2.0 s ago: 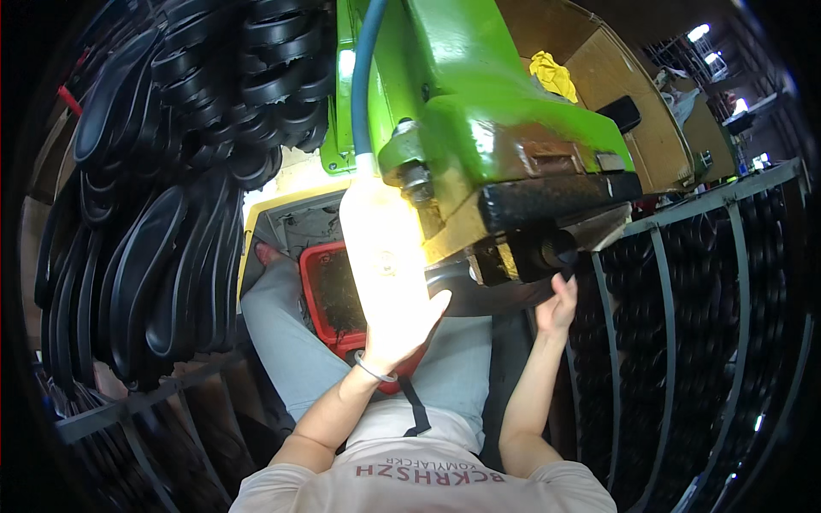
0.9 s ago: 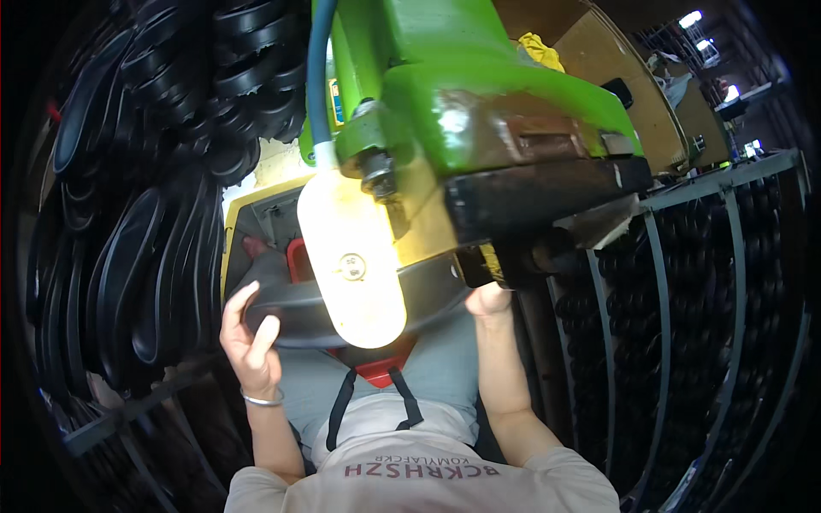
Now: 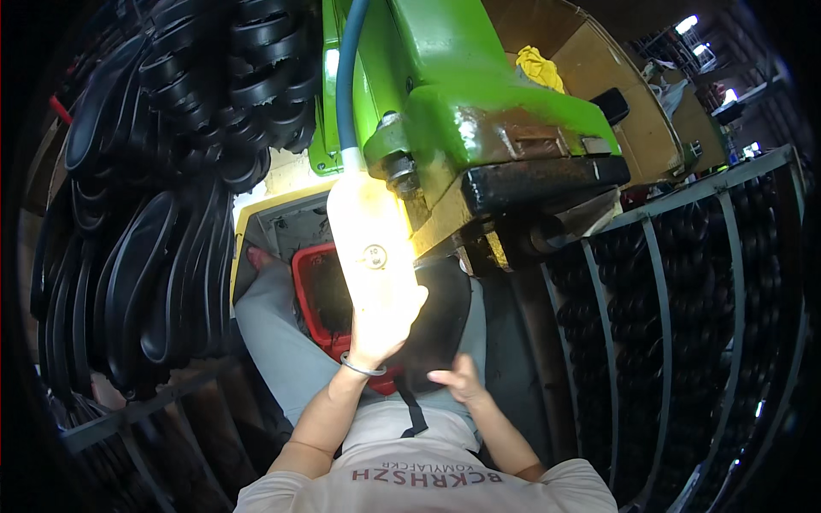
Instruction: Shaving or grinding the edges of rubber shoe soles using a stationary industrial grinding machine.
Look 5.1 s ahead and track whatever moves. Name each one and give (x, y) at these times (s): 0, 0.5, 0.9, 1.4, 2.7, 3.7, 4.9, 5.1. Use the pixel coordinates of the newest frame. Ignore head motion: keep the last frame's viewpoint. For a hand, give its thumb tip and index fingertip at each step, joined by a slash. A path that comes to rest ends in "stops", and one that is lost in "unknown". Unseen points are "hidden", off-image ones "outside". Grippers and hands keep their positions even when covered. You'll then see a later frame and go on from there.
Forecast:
black rubber shoe sole: (434, 321) (446, 299) (403, 289) (457, 298) (524, 269) hidden hidden hidden
black rubber shoe sole: (137, 272) (137, 272) (137, 272) (137, 272) (137, 272) (206, 320) (456, 302) (428, 299)
left hand: (418, 296)/(413, 281) (387, 318)/(371, 286) (353, 308)/(335, 293) (401, 297)/(393, 281) (289, 334)/(278, 314) (193, 419)/(169, 385) (413, 296)/(396, 264) (373, 311)/(344, 277)
right hand: (432, 377)/(429, 352) (527, 283)/(532, 263) (484, 273)/(492, 250) (523, 300)/(530, 281) (595, 255)/(609, 239) (458, 274)/(435, 268) (533, 300)/(541, 276) (523, 273)/(534, 249)

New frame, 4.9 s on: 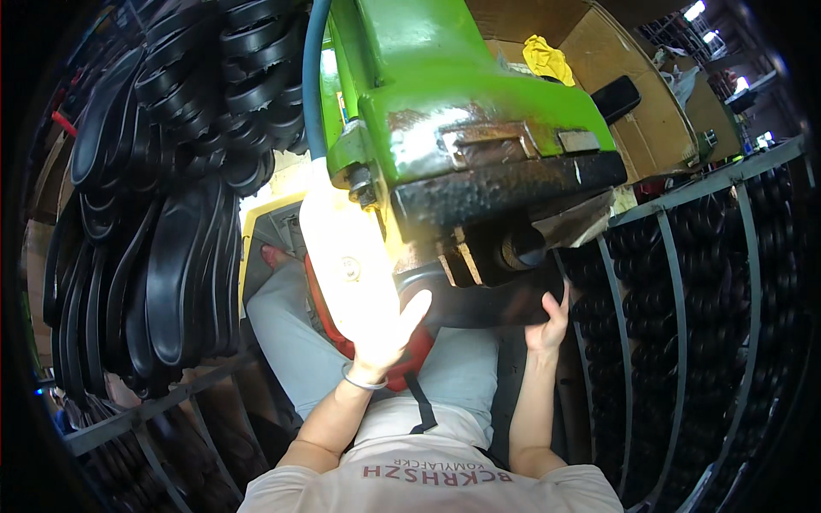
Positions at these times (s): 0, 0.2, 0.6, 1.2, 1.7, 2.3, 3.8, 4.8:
black rubber shoe sole: (462, 301) (431, 300) (376, 332) (411, 331) (474, 303) (485, 289) (559, 185) (549, 123)
black rubber shoe sole: (174, 269) (174, 269) (174, 269) (174, 269) (174, 269) (174, 269) (174, 269) (384, 331)
left hand: (415, 298)/(397, 266) (374, 314)/(344, 280) (320, 369)/(311, 344) (390, 311)/(383, 291) (408, 313)/(391, 282) (439, 289)/(432, 272) (197, 326)/(180, 316) (319, 336)/(268, 297)
right hand: (542, 298)/(551, 273) (531, 270)/(542, 245) (439, 292)/(448, 260) (429, 390)/(424, 367) (564, 278)/(561, 263) (584, 255)/(585, 240) (633, 243)/(630, 232) (473, 266)/(474, 222)

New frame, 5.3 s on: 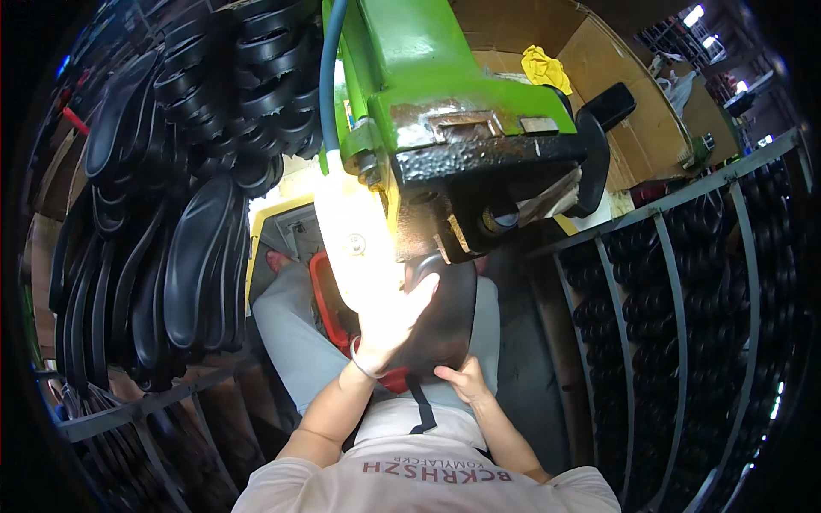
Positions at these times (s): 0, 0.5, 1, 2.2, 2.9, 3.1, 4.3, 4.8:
black rubber shoe sole: (439, 314) (464, 291) (359, 321) (460, 296) (448, 314) (445, 299) (440, 300) (613, 166)
left hand: (425, 286)/(413, 297) (407, 298)/(384, 267) (292, 336)/(279, 311) (406, 322)/(384, 277) (403, 309)/(402, 288) (396, 313)/(381, 294) (395, 351)/(387, 336) (193, 312)/(165, 304)
right hand: (438, 372)/(438, 351) (554, 255)/(553, 237) (441, 270)/(448, 252) (550, 288)/(553, 267) (518, 328)/(520, 313) (546, 296)/(550, 277) (454, 284)/(473, 248) (602, 195)/(613, 200)

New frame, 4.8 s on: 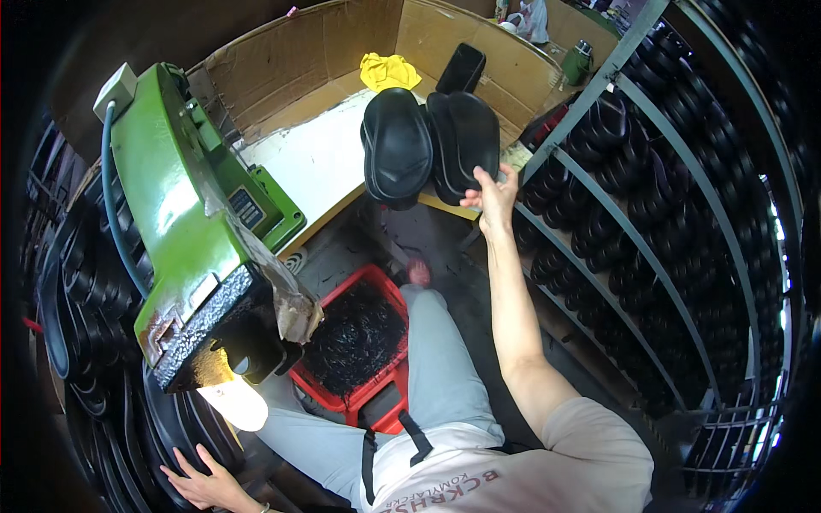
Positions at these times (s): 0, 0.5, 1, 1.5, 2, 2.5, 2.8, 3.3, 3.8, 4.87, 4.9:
black rubber shoe sole: (173, 423) (170, 434) (376, 401) (385, 365) (365, 351) (329, 396) (353, 368) (405, 351) hidden (410, 260) (408, 231)
left hand: (192, 450)/(170, 454) (201, 475)/(179, 468) (356, 422)/(307, 385) (351, 344)/(338, 336) (309, 381)/(281, 367) (326, 442)/(312, 426) (335, 358)/(328, 354) (344, 366)/(335, 361) (294, 387)/(278, 371) (319, 398)/(300, 387) (284, 409)/(264, 402)
right hand: (481, 168)/(498, 164) (481, 181)/(502, 171) (439, 388)/(424, 355) (426, 402)/(414, 383) (441, 286)/(441, 259) (336, 350)/(332, 327) (353, 376)/(349, 340) (479, 322)/(476, 304) (413, 251)/(406, 231) (448, 236)/(460, 217) (463, 215)/(476, 200)

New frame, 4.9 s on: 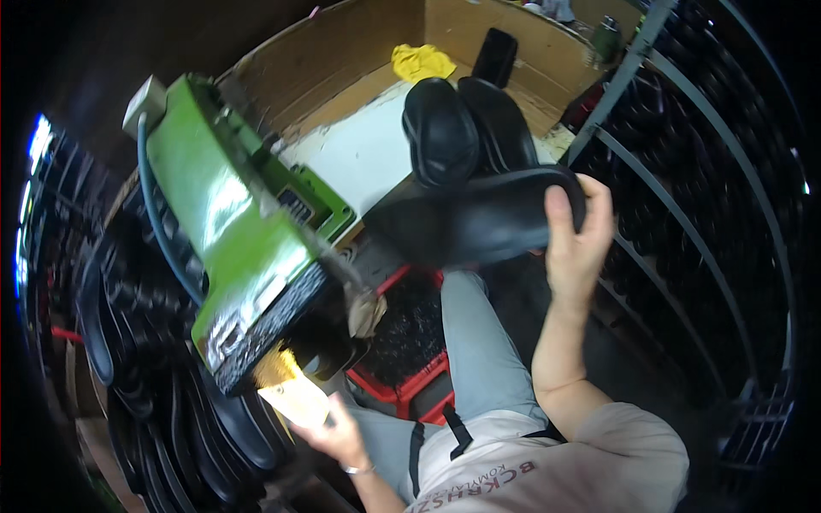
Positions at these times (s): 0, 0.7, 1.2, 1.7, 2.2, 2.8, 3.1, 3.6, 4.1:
black rubber shoe sole: (468, 221) (360, 166) (364, 165) stops
black rubber shoe sole: (241, 423) (234, 402) outside outside (341, 466) (423, 369) (425, 339) (330, 398) (361, 405)
left hand: (340, 401)/(320, 394) (268, 432)/(239, 440) outside outside (350, 408)/(342, 390) (399, 349)/(389, 353) (394, 349)/(378, 340) (318, 416)/(305, 404) (407, 362)/(393, 345)
right hand: (523, 204)/(533, 187) (388, 174)/(417, 159) (376, 184)/(385, 159) (382, 137)/(403, 121) (429, 228)/(417, 224) (506, 368)/(496, 347) (521, 244)/(515, 225) (441, 302)/(434, 266) (390, 347)/(387, 316)

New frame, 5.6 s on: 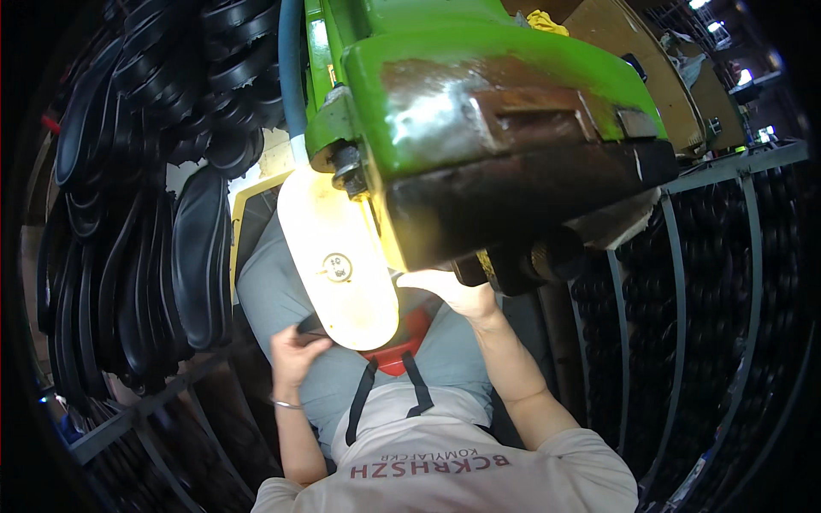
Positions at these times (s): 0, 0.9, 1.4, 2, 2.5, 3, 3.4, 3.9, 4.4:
black rubber shoe sole: (378, 312) (681, 133) (665, 157) (637, 163) stops
black rubber shoe sole: (201, 256) (201, 256) (198, 303) (418, 315) (456, 303) (398, 294) (387, 321) (436, 291) (414, 306)
left hand: (332, 341)/(323, 325) (230, 308)/(201, 306) (210, 325)/(188, 338) (400, 322)/(375, 272) (410, 283)/(400, 276) (323, 305)/(306, 280) (359, 360)/(354, 323) (418, 271)/(430, 244) (404, 282)/(395, 269)
right hand: (406, 278)/(415, 243) (638, 197)/(644, 184) (617, 195)/(644, 197) (458, 331)/(453, 304) (492, 333)/(497, 299) (510, 260)/(521, 217) (410, 270)/(424, 237) (409, 330)/(409, 312) (395, 361)/(388, 343)

